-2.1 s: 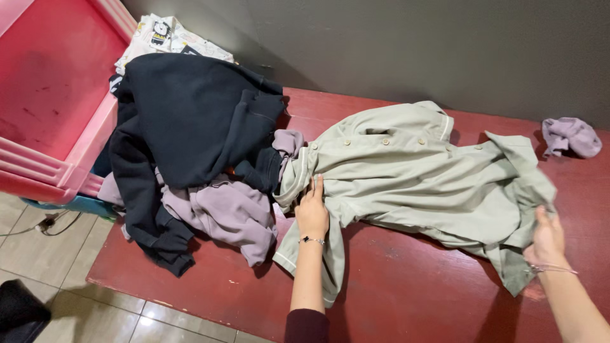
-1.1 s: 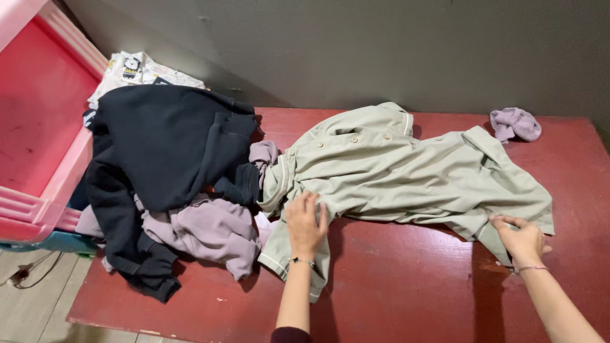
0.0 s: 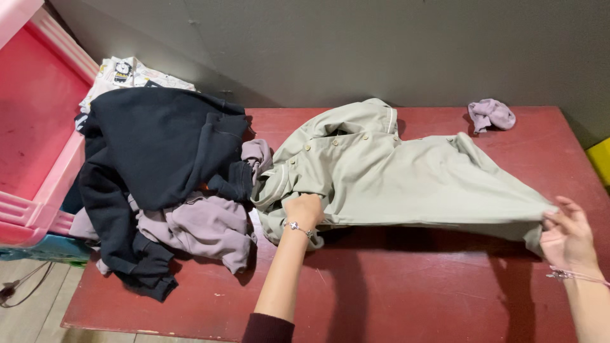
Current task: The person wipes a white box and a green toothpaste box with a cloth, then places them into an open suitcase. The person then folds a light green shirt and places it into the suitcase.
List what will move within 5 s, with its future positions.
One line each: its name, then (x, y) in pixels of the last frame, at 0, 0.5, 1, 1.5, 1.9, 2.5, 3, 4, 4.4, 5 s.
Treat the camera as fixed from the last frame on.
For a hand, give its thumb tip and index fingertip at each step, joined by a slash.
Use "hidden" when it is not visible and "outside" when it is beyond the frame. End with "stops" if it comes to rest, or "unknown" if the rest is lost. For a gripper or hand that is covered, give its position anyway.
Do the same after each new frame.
light green button-up shirt: (400, 181) (404, 206) (404, 213) (402, 215) (397, 207) (397, 211) (395, 209) (396, 211) (395, 214) (394, 224)
left hand: (313, 211)/(313, 211) (328, 203)/(323, 204) (318, 221)/(304, 202) (307, 222)/(291, 205) (300, 206)/(290, 197) (375, 251)/(366, 248) (324, 178)/(323, 162) (317, 141)/(310, 150) (310, 169)/(299, 157) (330, 184)/(345, 179)
right hand: (549, 215)/(554, 203) (507, 226)/(530, 214) (475, 224)/(490, 204) (484, 232)/(494, 213) (479, 204)/(484, 199) (450, 198)/(430, 182) (429, 172)/(424, 154) (444, 164)/(442, 145) (438, 170)/(433, 148) (420, 171)/(420, 157)

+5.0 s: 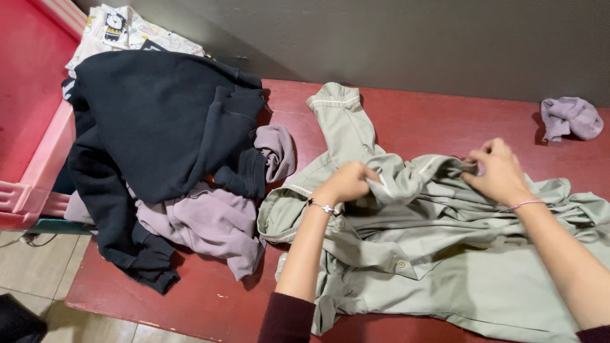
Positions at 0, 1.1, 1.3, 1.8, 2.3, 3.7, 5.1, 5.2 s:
light green button-up shirt: (429, 238) (450, 242) (451, 242) (444, 246) (446, 248) (445, 245) (453, 218) (454, 216)
left hand: (359, 185)/(378, 180) (348, 144)/(346, 144) (335, 152)/(337, 156) (351, 163)/(334, 154) (338, 172)/(334, 165) (328, 155)/(305, 140) (314, 67)/(306, 71) (320, 45)/(311, 46)
right hand: (469, 176)/(472, 158) outside outside (540, 199)/(538, 194) (565, 225)/(561, 214) (552, 215)/(554, 210) (585, 178)/(609, 171) (581, 172)/(608, 163)

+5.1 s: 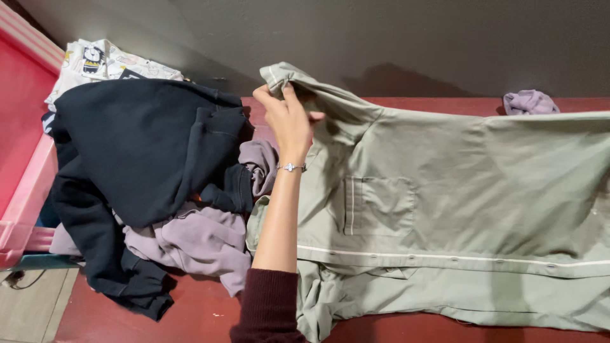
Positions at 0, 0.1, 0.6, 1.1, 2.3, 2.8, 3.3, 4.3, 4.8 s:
light green button-up shirt: (438, 219) (439, 217) (438, 198) (436, 209) (432, 210) (437, 214) (448, 215) (448, 240) (446, 229)
left hand: (288, 86)/(281, 91) (291, 66)/(283, 67) (334, 87)/(295, 46) (288, 173)/(287, 167) (317, 203)/(311, 190) (283, 191)/(270, 185) (324, 263)/(311, 258) (301, 295)/(295, 291) (305, 283)/(297, 275)
right hand: (559, 168)/(582, 159) (555, 163)/(579, 152) (526, 140)/(558, 106) (530, 189)/(548, 172) unknown

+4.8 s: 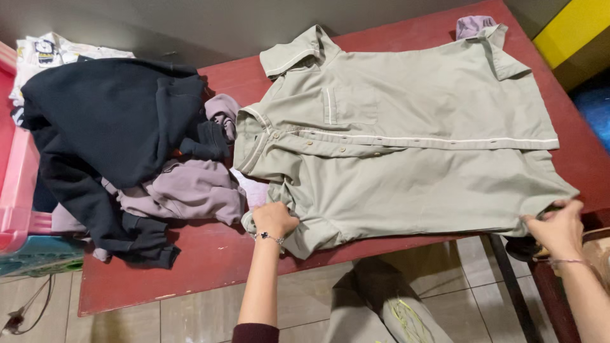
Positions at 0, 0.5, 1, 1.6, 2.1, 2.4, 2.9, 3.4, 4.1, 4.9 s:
light green button-up shirt: (400, 143) (399, 141) (395, 147) (388, 151) (414, 149) (438, 141) (422, 148) (406, 141) (377, 158) (369, 174)
left hand: (291, 218)/(282, 214) (322, 185)/(298, 168) (324, 194)/(300, 177) (329, 197)/(314, 183) (372, 166)/(345, 144) (383, 150)/(367, 117) (332, 121)/(332, 85) (365, 159)/(333, 121) (341, 204)/(332, 156) (333, 215)/(340, 196)
right hand: (525, 215)/(557, 206) (474, 186)/(485, 165) (455, 168)/(470, 168) (446, 126)/(446, 105) (486, 133)/(494, 116) (518, 142)/(535, 128) (451, 155)/(475, 132) (447, 150)/(462, 127) (401, 144)/(406, 121) (405, 163)/(415, 158)

